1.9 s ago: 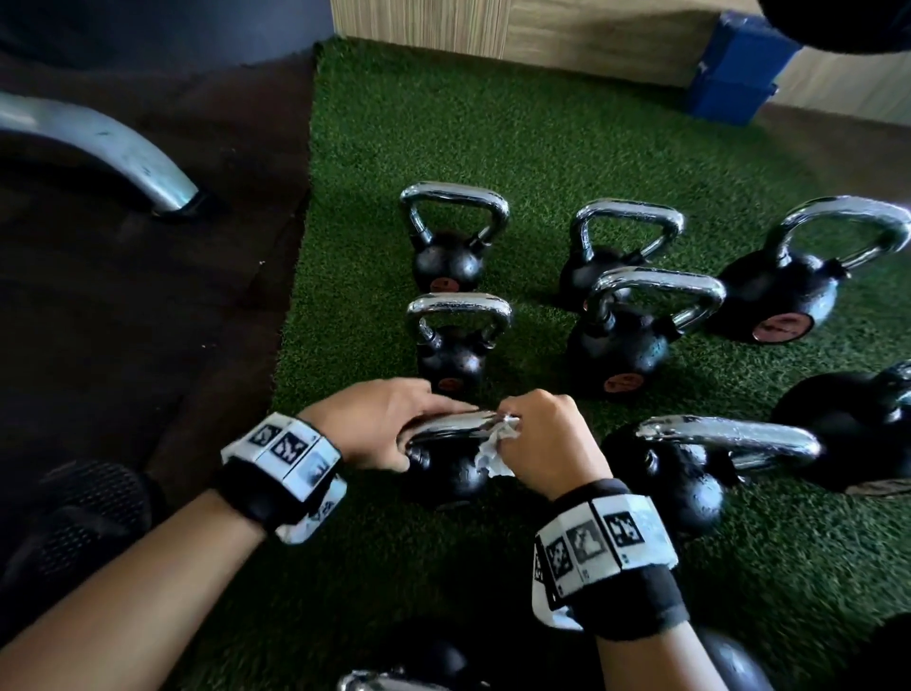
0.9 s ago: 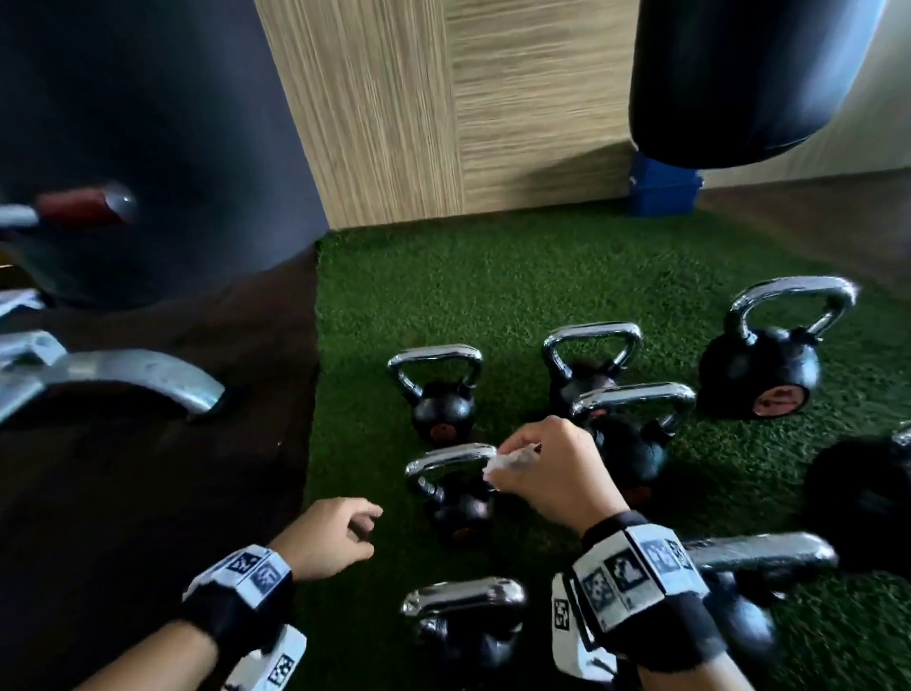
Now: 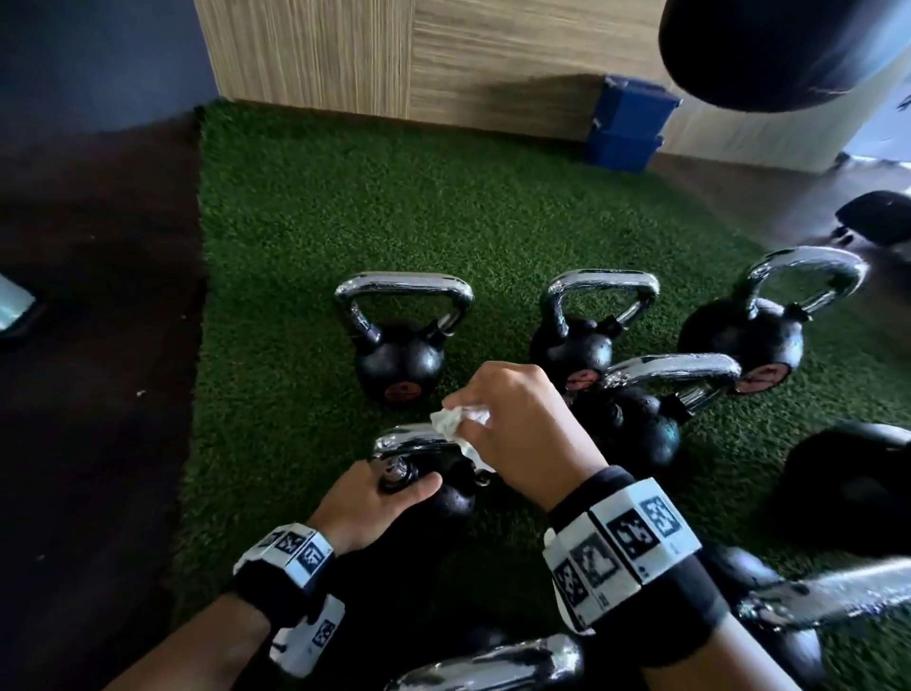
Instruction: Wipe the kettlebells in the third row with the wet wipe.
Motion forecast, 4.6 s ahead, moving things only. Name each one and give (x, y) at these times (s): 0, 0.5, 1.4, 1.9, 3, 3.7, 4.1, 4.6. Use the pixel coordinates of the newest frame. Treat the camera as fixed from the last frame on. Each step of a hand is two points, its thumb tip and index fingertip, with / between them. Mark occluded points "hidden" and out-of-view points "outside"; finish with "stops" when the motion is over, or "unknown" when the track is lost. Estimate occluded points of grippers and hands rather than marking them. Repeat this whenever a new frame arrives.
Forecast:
white wet wipe: (458, 426) (470, 439) (496, 488) (441, 421) (429, 437) (377, 489) (378, 462) (434, 423)
black kettlebell with chrome handle: (431, 476) (429, 477) (440, 472) (420, 494) (452, 475) (433, 475) (442, 468) (446, 462)
left hand: (439, 479)/(435, 462) (435, 480)/(428, 480) (437, 510)/(418, 478) (436, 483)/(445, 390) (429, 443)/(434, 425) (371, 487)/(378, 470) (388, 459)/(391, 484) (432, 426)/(440, 433)
right hand: (451, 416)/(444, 410) (486, 431)/(463, 425) (516, 473)/(503, 466) (451, 418)/(459, 384) (454, 488)/(463, 466) (453, 489)/(459, 458) (494, 526)/(500, 511) (491, 489)/(469, 487)

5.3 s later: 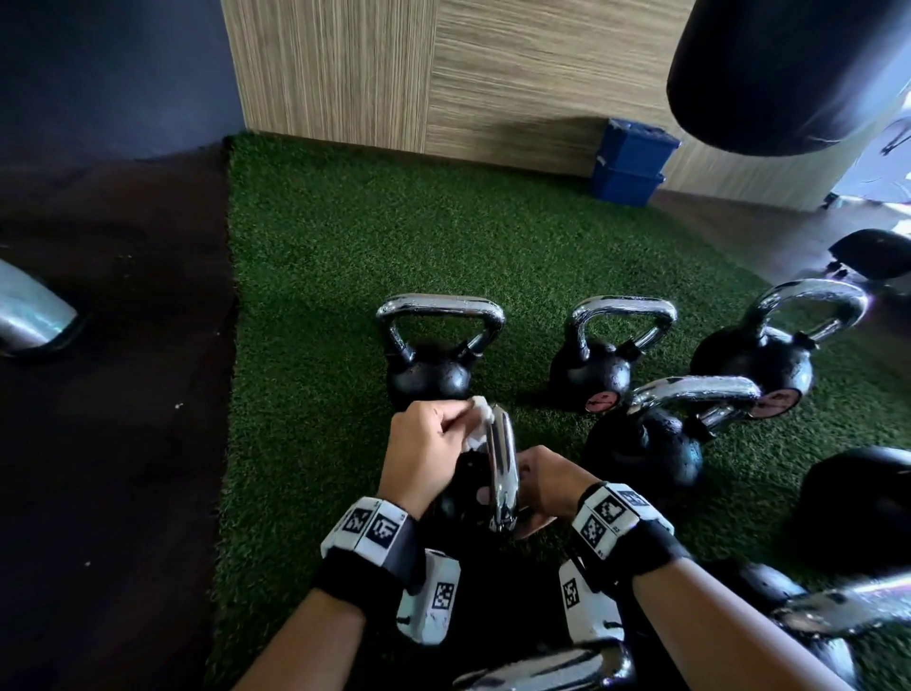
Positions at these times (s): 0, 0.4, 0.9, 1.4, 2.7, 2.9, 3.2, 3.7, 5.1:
white wet wipe: (478, 420) (487, 467) (482, 525) (456, 481) hidden hidden hidden (495, 409) hidden
black kettlebell with chrome handle: (484, 477) (490, 484) (487, 473) (485, 476) (483, 477) (481, 477) (480, 473) (476, 469) (458, 464)
left hand: (480, 411)/(480, 410) (492, 453)/(486, 455) (497, 532)/(491, 514) (455, 472)/(452, 458) (507, 529)/(477, 421) (499, 532)/(481, 419) (498, 533)/(479, 415) (496, 530)/(473, 414) (477, 526)/(486, 467)
right hand: (501, 509)/(482, 496) (499, 498)/(484, 495) (496, 496)/(488, 503) (535, 443)/(526, 429) (491, 450)/(494, 444) (491, 433)/(488, 429) (487, 431)/(489, 422) (499, 413)/(496, 392) (461, 483)/(451, 477)

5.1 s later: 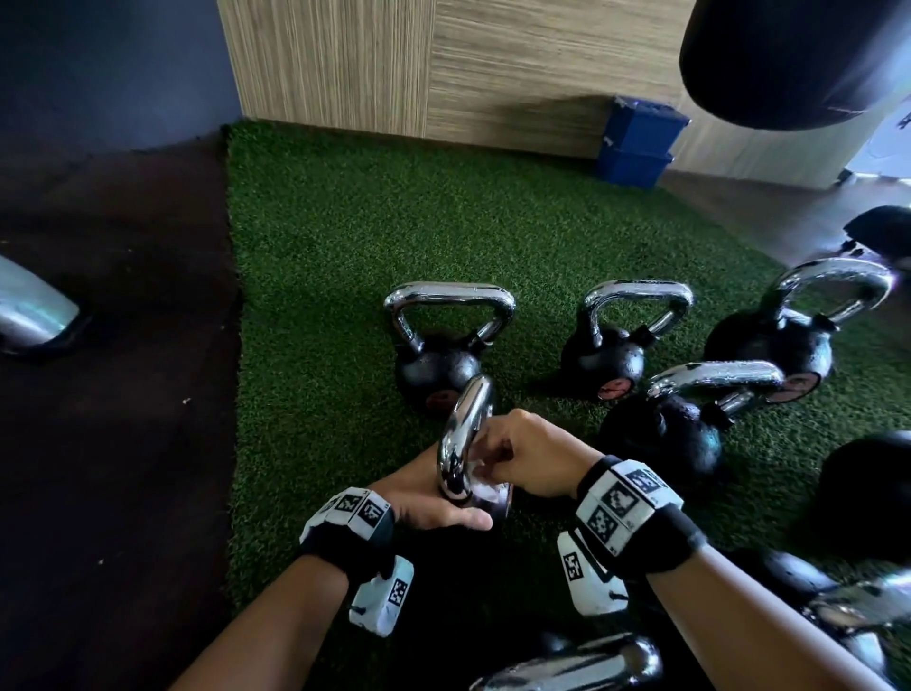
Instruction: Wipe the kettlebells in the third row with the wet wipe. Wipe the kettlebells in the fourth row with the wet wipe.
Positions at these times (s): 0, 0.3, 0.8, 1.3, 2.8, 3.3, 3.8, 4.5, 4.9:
white wet wipe: hidden hidden (502, 475) (516, 446) hidden (550, 458) (579, 344) (500, 279) (470, 274)
black kettlebell with chrome handle: (471, 456) (482, 469) (487, 472) (489, 475) (492, 469) (488, 480) stops
black kettlebell with chrome handle: (443, 349) (443, 349) (443, 349) (443, 349) (443, 349) (443, 349) (443, 349) (440, 329) (434, 321)
left hand: (493, 519)/(500, 458) (496, 534)/(509, 433) (491, 543)/(506, 461) (496, 546)/(503, 436) (518, 518)/(506, 417) (461, 493)/(511, 417) (390, 387)/(376, 341) (445, 374)/(436, 350) (445, 366)/(432, 354)
right hand: (476, 475)/(465, 469) (497, 492)/(472, 479) (491, 476)/(484, 466) (496, 464)/(519, 452) (522, 435)/(503, 392) (544, 466)/(553, 460) (576, 354)/(559, 332) (492, 271)/(491, 255) (459, 270)/(456, 253)

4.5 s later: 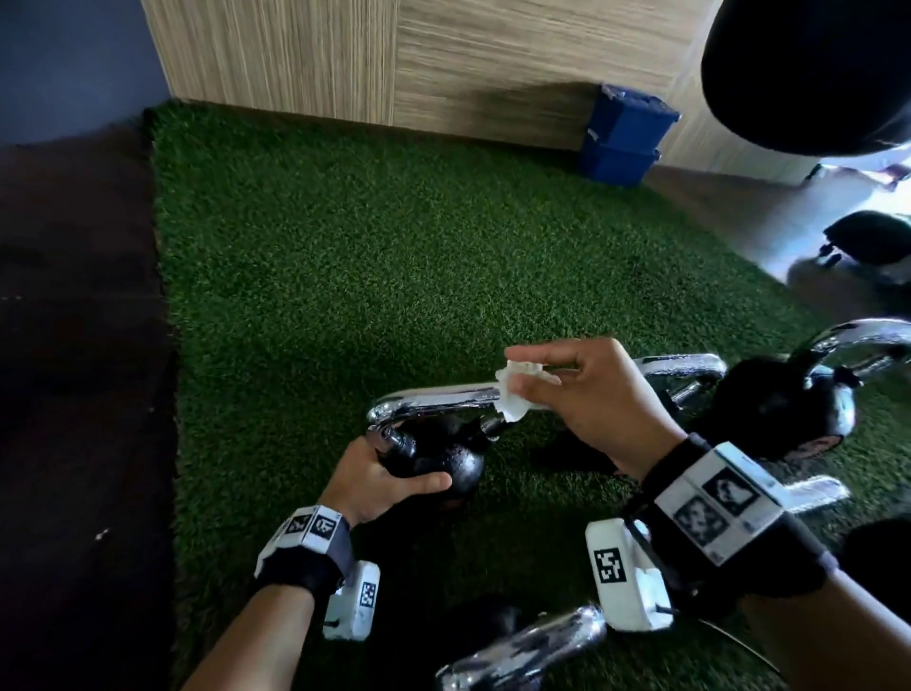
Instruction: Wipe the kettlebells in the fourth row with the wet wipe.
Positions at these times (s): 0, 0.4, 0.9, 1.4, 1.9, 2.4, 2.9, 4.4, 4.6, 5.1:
white wet wipe: (520, 389) (482, 389) (499, 392) (527, 423) (536, 465) (474, 445) (464, 374) (383, 464) (381, 452) (431, 385)
black kettlebell with chrome handle: (438, 442) (432, 439) (437, 436) (450, 433) (455, 441) (455, 441) (455, 441) (459, 452) (456, 450) (461, 437)
left hand: (445, 486)/(429, 444) (445, 480)/(424, 451) (447, 481)/(423, 446) (447, 484)/(423, 442) (414, 506)/(398, 507) (458, 416)/(482, 413) (463, 376)/(466, 346) (375, 463)/(369, 447) (374, 448)/(362, 431) (433, 381)/(429, 376)
right hand: (510, 379)/(506, 355) (467, 382)/(461, 357) (500, 383)/(487, 372) (525, 413)/(516, 394) (528, 462)/(523, 444) (464, 438)/(493, 370) (508, 463)/(506, 421) (473, 448)/(482, 429) (491, 465)/(501, 448) (476, 447)/(469, 434)

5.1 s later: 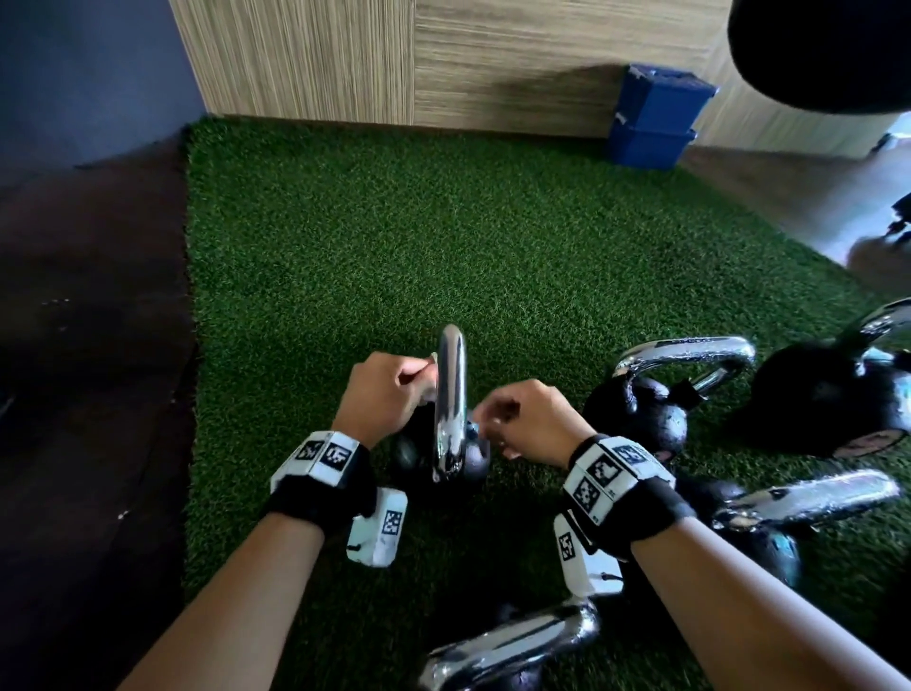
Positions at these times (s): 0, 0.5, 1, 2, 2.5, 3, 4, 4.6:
white wet wipe: (431, 373) (432, 355) (438, 360) (434, 475) (398, 451) (412, 374) (473, 377) (465, 333)
left hand: (432, 369)/(430, 364) (430, 358)/(431, 349) (431, 360)/(438, 337) (426, 488)/(430, 462) (394, 459)/(398, 427) (405, 384)/(413, 394) (457, 486)/(446, 383) (456, 481)/(447, 386)
right hand: (475, 436)/(468, 422) (450, 449)/(447, 419) (450, 449)/(447, 419) (458, 451)/(452, 417) (478, 394)/(475, 385) (409, 394)/(413, 360) (463, 379)/(468, 385) (473, 342)/(470, 323)

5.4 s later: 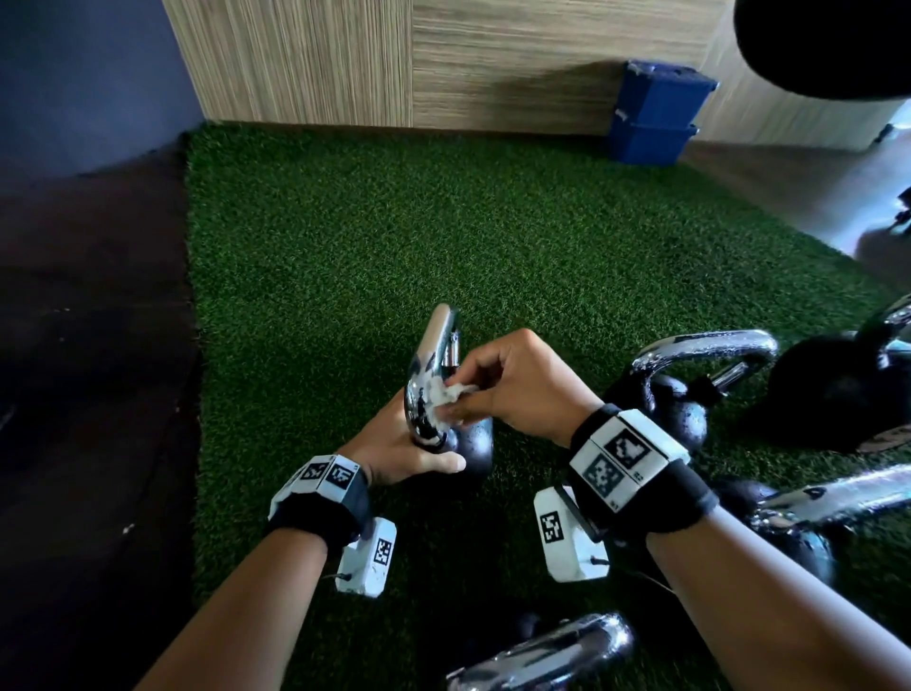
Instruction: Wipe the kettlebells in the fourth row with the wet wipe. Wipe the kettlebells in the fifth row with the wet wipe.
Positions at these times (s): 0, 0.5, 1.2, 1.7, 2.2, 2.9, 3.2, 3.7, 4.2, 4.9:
white wet wipe: (446, 398) (455, 425) (461, 457) (468, 425) (478, 366) (440, 374) (439, 388) (487, 354) (529, 399) (808, 302)
black kettlebell with chrome handle: (446, 399) (442, 403) (458, 421) (461, 423) (461, 423) (462, 421) (461, 422) (466, 423) (467, 440) (589, 460)
left hand: (454, 463)/(461, 404) (462, 475)/(460, 404) (469, 510)/(476, 398) (468, 509)/(473, 394) (469, 505)/(462, 386) (468, 505)/(467, 394) (472, 509)/(470, 394) (483, 492)/(439, 374) (406, 433)/(431, 369) (657, 398)/(617, 374)
right hand: (443, 416)/(452, 397) (454, 431)/(446, 422) (470, 466)/(446, 454) (457, 444)/(443, 429) (464, 380)/(473, 377) (468, 368)/(477, 379) (480, 381)/(479, 386) (487, 353)/(456, 340) (537, 389)/(548, 389) (812, 303)/(790, 300)

